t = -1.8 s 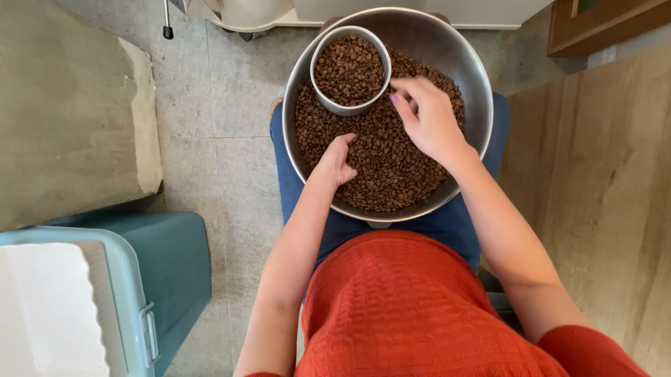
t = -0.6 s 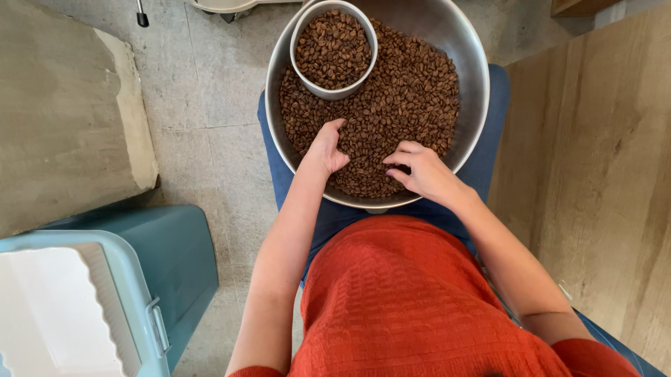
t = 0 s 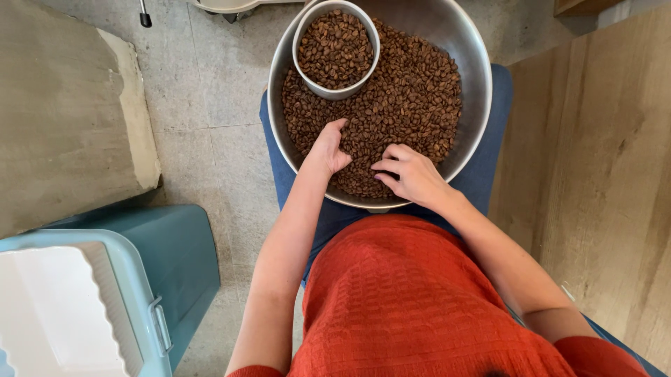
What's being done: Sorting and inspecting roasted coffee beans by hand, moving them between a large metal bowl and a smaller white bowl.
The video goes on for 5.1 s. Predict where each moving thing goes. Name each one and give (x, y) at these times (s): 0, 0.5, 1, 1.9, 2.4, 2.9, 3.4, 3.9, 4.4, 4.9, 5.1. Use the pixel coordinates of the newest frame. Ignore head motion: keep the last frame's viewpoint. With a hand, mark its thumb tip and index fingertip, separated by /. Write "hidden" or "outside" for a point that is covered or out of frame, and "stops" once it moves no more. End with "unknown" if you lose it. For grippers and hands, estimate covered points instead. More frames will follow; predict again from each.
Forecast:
left hand: (353, 120)/(366, 123) (354, 120)/(366, 123) (350, 122)/(362, 124) (350, 124)/(362, 125) (351, 122)/(363, 127) (347, 123)/(360, 123) (340, 125)/(354, 128) (343, 125)/(356, 127) (345, 125)/(357, 126) (351, 123)/(360, 122) (351, 122)/(353, 123)
right hand: (380, 174)/(378, 170) (382, 153)/(377, 154) (410, 81)/(399, 79) (391, 82)/(384, 82) (402, 78)/(387, 71) (357, 144)/(349, 134) (391, 87)/(378, 82) (403, 102)/(388, 94) (404, 131)/(393, 123) (354, 155)/(350, 146) (352, 152)/(350, 148)

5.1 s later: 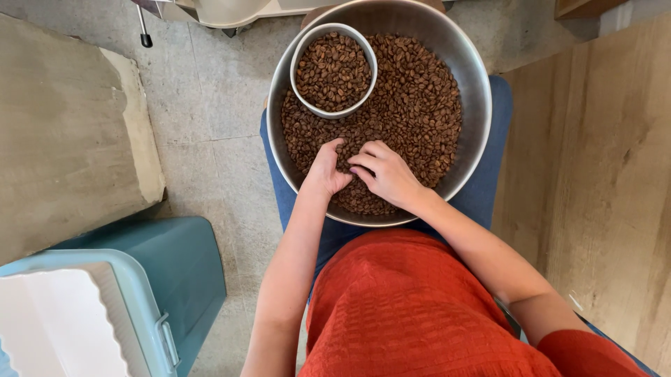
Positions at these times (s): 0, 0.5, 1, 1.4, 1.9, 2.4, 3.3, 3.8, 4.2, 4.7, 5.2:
left hand: (352, 137)/(355, 138) (342, 142)/(350, 144) (336, 145)/(341, 147) (350, 138)/(355, 143) stops
right hand: (355, 166)/(353, 163) (393, 162)/(388, 164) (411, 111)/(401, 111) (398, 138)/(390, 114) (383, 155)/(379, 147) (392, 151)/(393, 151) (386, 161)/(387, 160) (381, 183)/(370, 181) (391, 146)/(380, 140) (391, 108)/(377, 99) (404, 101)/(392, 90)

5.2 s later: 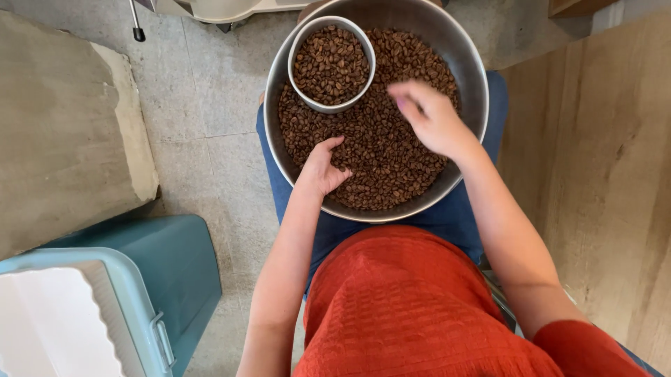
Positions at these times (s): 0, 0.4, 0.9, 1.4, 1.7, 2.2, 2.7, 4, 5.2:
right hand: (400, 99)/(387, 88) (382, 141)/(374, 131) (380, 178)/(373, 165) (375, 173)/(369, 167) (387, 159)/(383, 159) (368, 96)/(360, 90) (361, 152)/(355, 148) (419, 129)/(405, 121) (400, 114)/(395, 109)

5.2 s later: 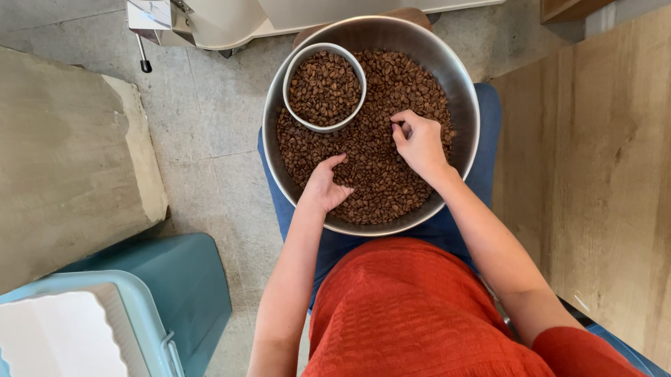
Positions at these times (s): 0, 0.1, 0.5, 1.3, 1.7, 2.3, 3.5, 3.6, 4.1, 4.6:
left hand: (347, 154)/(352, 159) (347, 153)/(353, 159) (347, 153)/(352, 158) (347, 154)/(353, 159) (346, 154)/(352, 158) (347, 152)/(353, 158) (337, 160)/(346, 153) (334, 160)/(345, 148) (373, 139)/(359, 144) (351, 147)/(349, 153)
right hand: (397, 126)/(391, 121) (393, 129)/(388, 120) (390, 126)/(384, 121) (401, 148)/(392, 145) (412, 140)/(404, 143) (364, 142)/(355, 134) (362, 84)/(353, 63) (393, 105)/(385, 94) (381, 140)/(394, 134) (416, 133)/(403, 123)

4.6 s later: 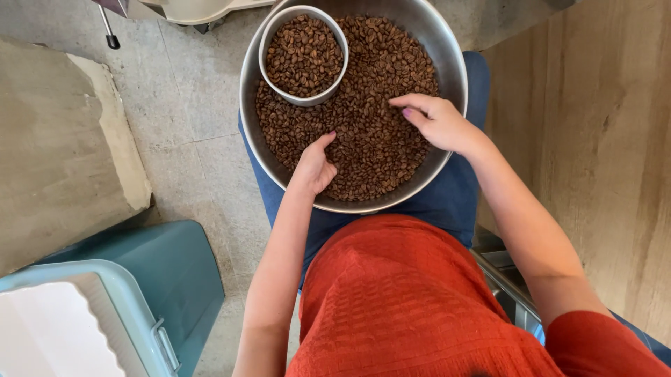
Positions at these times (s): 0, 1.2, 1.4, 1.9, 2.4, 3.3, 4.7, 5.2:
left hand: (337, 124)/(336, 130) (332, 118)/(349, 124) (331, 119)/(348, 125) (331, 121)/(347, 127) (332, 125)/(347, 129) (334, 123)/(348, 126) (327, 129)/(340, 130) (308, 141)/(311, 141)
right hand: (404, 107)/(390, 97) (363, 94)/(380, 100) (366, 100)/(378, 103) (358, 101)/(373, 104) (386, 116)/(377, 104) (353, 150)/(351, 151) (385, 151)/(390, 151) (403, 122)/(397, 124)

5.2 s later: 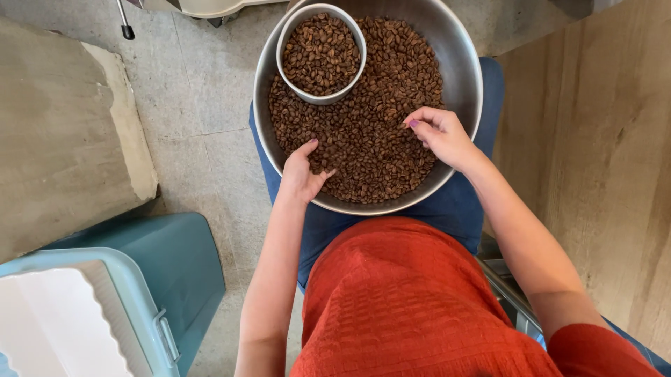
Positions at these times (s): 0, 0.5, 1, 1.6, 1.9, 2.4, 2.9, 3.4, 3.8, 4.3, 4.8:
small white bowl of coffee beans: (321, 53) (321, 53) (321, 53) (321, 53) (321, 53) (321, 53) (321, 53) (321, 56) (284, 53) (240, 109) (236, 123)
pile of roasted coffee beans: (364, 124) (363, 125) (364, 124) (364, 124) (364, 126) (364, 126) (366, 125) (366, 128) (366, 128) (350, 119) (348, 118)
left hand: (317, 140)/(319, 139) (322, 139)/(316, 137) (321, 140)/(315, 138) (332, 127)/(323, 127) (332, 134)/(324, 122) (337, 140)/(337, 126) (313, 112)/(294, 102) (305, 89)/(289, 71) (265, 100)/(259, 84) (231, 150)/(227, 138) (228, 161)/(223, 151)
right hand: (413, 124)/(407, 127) (396, 143)/(389, 137) (390, 144)/(386, 138) (400, 129)/(394, 132) (366, 87)/(368, 93) (380, 115)/(370, 112) (385, 128)/(380, 125) (349, 82)/(338, 80) (426, 30)/(420, 30) (387, 59)/(383, 81) (363, 88)/(350, 110)

